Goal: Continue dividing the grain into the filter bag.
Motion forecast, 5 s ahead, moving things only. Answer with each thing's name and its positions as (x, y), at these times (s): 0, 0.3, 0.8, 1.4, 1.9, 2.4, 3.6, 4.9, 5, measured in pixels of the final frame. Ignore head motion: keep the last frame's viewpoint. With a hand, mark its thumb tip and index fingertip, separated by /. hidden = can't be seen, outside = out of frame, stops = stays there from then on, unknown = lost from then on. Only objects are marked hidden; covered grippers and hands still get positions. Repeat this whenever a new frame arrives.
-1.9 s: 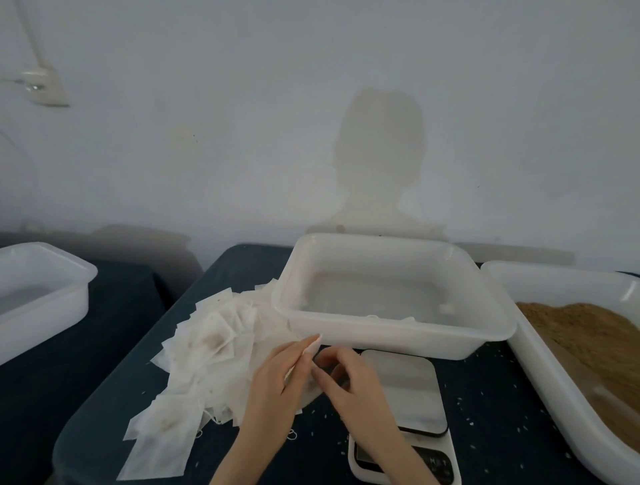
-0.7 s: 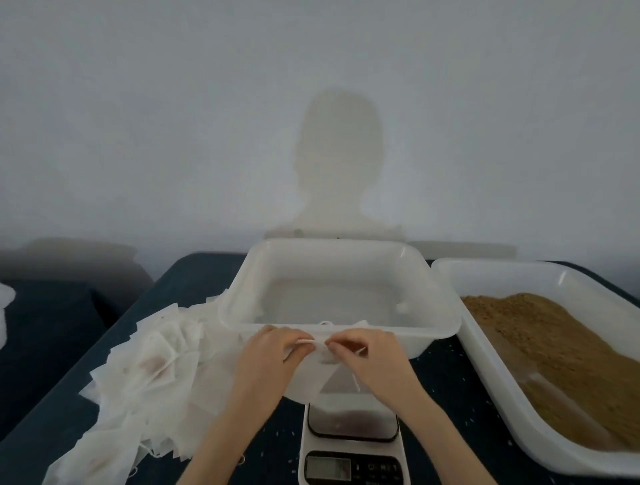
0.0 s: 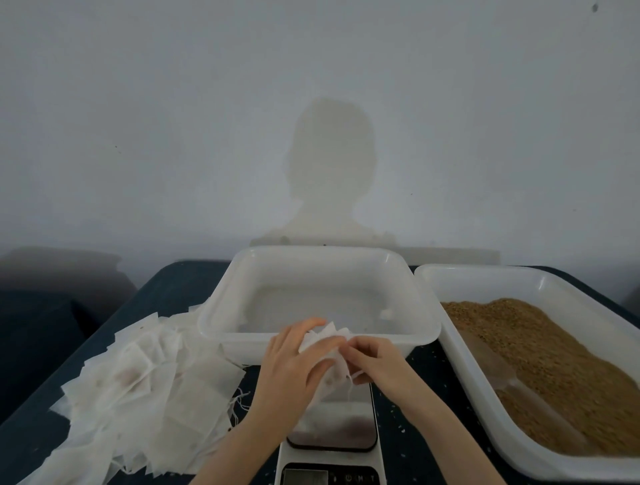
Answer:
white drawstring filter bag: (328, 358) (341, 374) (340, 372) (334, 366) (338, 365) (344, 368) (440, 353) stops
clear plastic scoop: (508, 380) (508, 380) (508, 380) (508, 380) (508, 380) (508, 380) (513, 375) (554, 399) (557, 396)
left hand: (334, 356)/(338, 338) (345, 359)/(345, 349) (342, 358)/(337, 357) (360, 381)/(353, 326) (355, 381)/(354, 355) (364, 384)/(352, 347) (449, 371)/(448, 343) (448, 371)/(440, 346) (447, 371)/(440, 346)
right hand: (338, 343)/(330, 358) (339, 352)/(332, 368) (360, 358)/(353, 360) (343, 366)/(341, 363) (346, 352)/(340, 359) (355, 363)/(347, 362) (530, 405)/(533, 398) (604, 395)/(563, 391) (591, 390)/(572, 384)

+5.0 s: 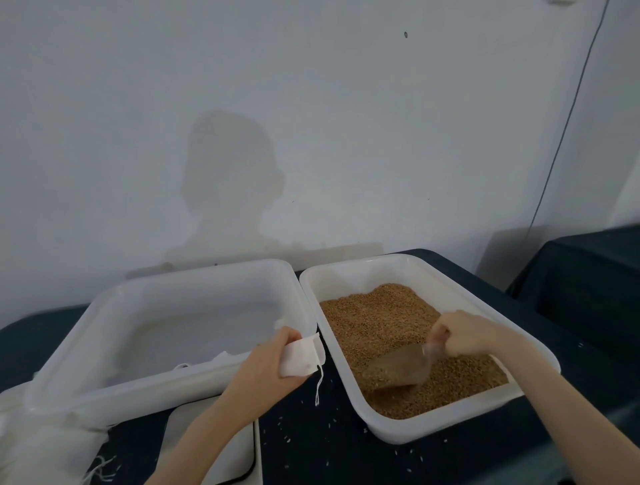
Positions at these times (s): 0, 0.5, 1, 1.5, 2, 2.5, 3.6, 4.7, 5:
white drawstring filter bag: (301, 357) (304, 359) (302, 357) (294, 355) (286, 355) (290, 357) (277, 348) (260, 364) (267, 357)
clear plastic scoop: (412, 364) (419, 341) (406, 333) (371, 333) (349, 334) (339, 334) (294, 295) (313, 308) (342, 311)
left hand: (313, 371)/(304, 349) (316, 373)/(307, 351) (316, 370)/(305, 351) (312, 368)/(297, 348) (307, 370)/(284, 338) (313, 374)/(292, 335) (299, 340)/(282, 330) (274, 349)/(276, 338) (278, 346)/(280, 356)
right hand: (435, 352)/(423, 350) (444, 322)/(431, 327) (442, 333)/(419, 330) (407, 324)/(389, 319) (388, 324)/(369, 320) (380, 324)/(354, 320) (324, 248)/(319, 257) (343, 272)/(332, 281) (382, 301)/(368, 316)

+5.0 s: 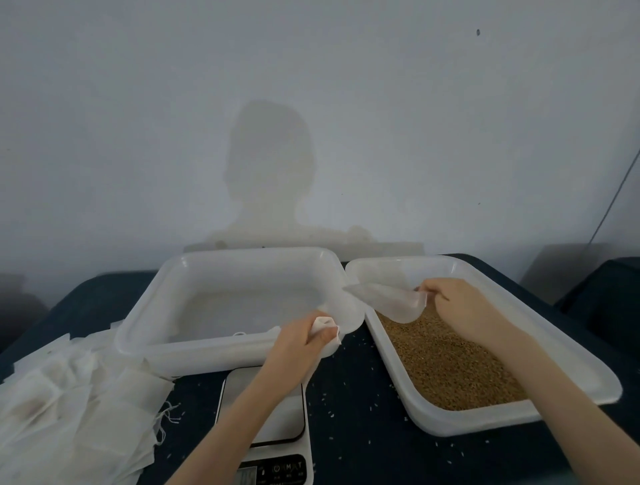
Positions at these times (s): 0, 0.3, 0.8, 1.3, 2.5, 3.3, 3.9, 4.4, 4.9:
white drawstring filter bag: (324, 335) (338, 330) (341, 331) (345, 323) (244, 381) (231, 393) (259, 376) (277, 347) (319, 332)
clear plastic scoop: (398, 301) (397, 291) (348, 280) (347, 265) (427, 363) (433, 367) stops
left hand: (335, 326)/(336, 335) (356, 331)/(353, 320) (365, 350)/(345, 310) (360, 341)/(350, 324) (270, 398)/(258, 357) (209, 423)/(201, 363) (258, 389)/(236, 331) (305, 375)/(290, 338) (326, 361)/(325, 329)
right hand: (436, 297)/(421, 310) (398, 321)/(417, 328) (339, 329)/(355, 330) (353, 303)/(373, 304) (437, 384)/(445, 374) (298, 366)/(303, 378) (261, 350)/(273, 364) (275, 323)/(292, 338) (413, 301)/(428, 322)

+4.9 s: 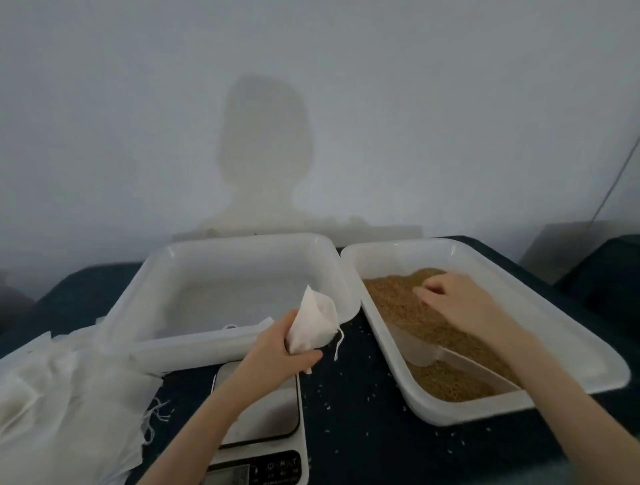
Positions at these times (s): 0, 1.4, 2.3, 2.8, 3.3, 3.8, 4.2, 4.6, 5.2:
white drawstring filter bag: (312, 323) (332, 332) (319, 337) (314, 338) (310, 344) (312, 331) (308, 317) (304, 307) (301, 316)
clear plastic scoop: (435, 354) (445, 330) (391, 308) (376, 313) (360, 316) (345, 287) (316, 271) (306, 269) (322, 276)
left hand: (320, 353)/(318, 320) (341, 364)/(341, 328) (327, 349)/(329, 333) (322, 341)/(319, 331) (325, 346)/(316, 333) (334, 336)/(318, 315) (328, 321)/(315, 315) (327, 309)/(305, 306) (318, 321)/(297, 313)
right hand: (411, 287)/(427, 309) (477, 347)/(471, 331) (425, 320)/(416, 301) (400, 315)/(393, 301) (387, 315)/(377, 304) (375, 258)/(336, 259) (342, 218)/(313, 235) (334, 214)/(311, 232) (369, 239)/(335, 242)

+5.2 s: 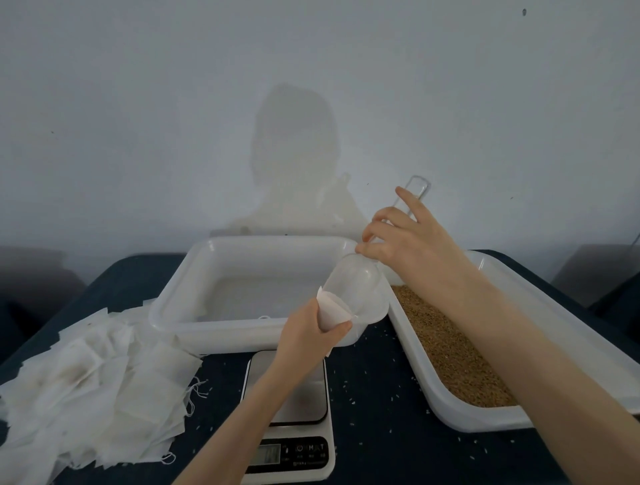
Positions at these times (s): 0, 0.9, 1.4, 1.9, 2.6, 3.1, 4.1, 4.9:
white drawstring filter bag: (333, 313) (323, 332) (301, 373) (283, 376) (283, 376) (280, 376) (328, 284) hidden
clear plastic scoop: (362, 275) (434, 304) (439, 340) (447, 348) stops
left hand: (350, 319)/(330, 310) (334, 319)/(335, 328) (295, 361)/(306, 358) (271, 395)/(272, 351) (214, 381)/(224, 368) (203, 381)/(217, 372) (321, 280)/(318, 283) (251, 319)/(259, 322)
right hand: (406, 245)/(374, 246) (457, 326)/(447, 308) (448, 355)/(466, 353) (338, 335)/(337, 342) (309, 373)/(307, 379) (271, 401)/(271, 360) (339, 272)/(325, 269) (277, 322)/(267, 333)

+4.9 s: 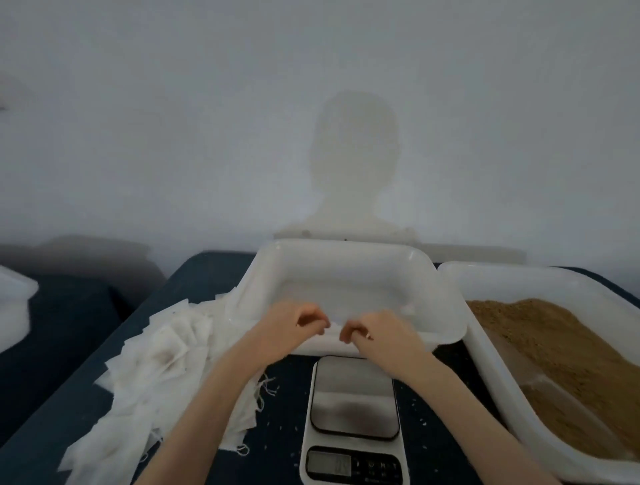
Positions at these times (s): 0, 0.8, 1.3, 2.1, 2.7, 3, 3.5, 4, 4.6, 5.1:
white drawstring filter bag: hidden (243, 396) (245, 371) (277, 379) (310, 362) (325, 366) (369, 381) (371, 369) (375, 363) (439, 345)
left hand: (325, 324)/(332, 328) (251, 407)/(258, 395) (246, 365)/(252, 364) (274, 363)/(271, 358) (314, 365)/(318, 365) (316, 352)/(318, 360) (362, 344)/(359, 352) (381, 411)/(384, 335) (380, 378)/(379, 371) (439, 358)/(431, 349)
right hand: (349, 329)/(337, 339) (284, 406)/(266, 421) (249, 398)/(249, 392) (283, 363)/(280, 370) (310, 359)/(310, 367) (338, 357)/(340, 356) (354, 362)/(350, 364) (381, 374)/(384, 387) (404, 345)/(395, 354) (530, 362)/(528, 358)

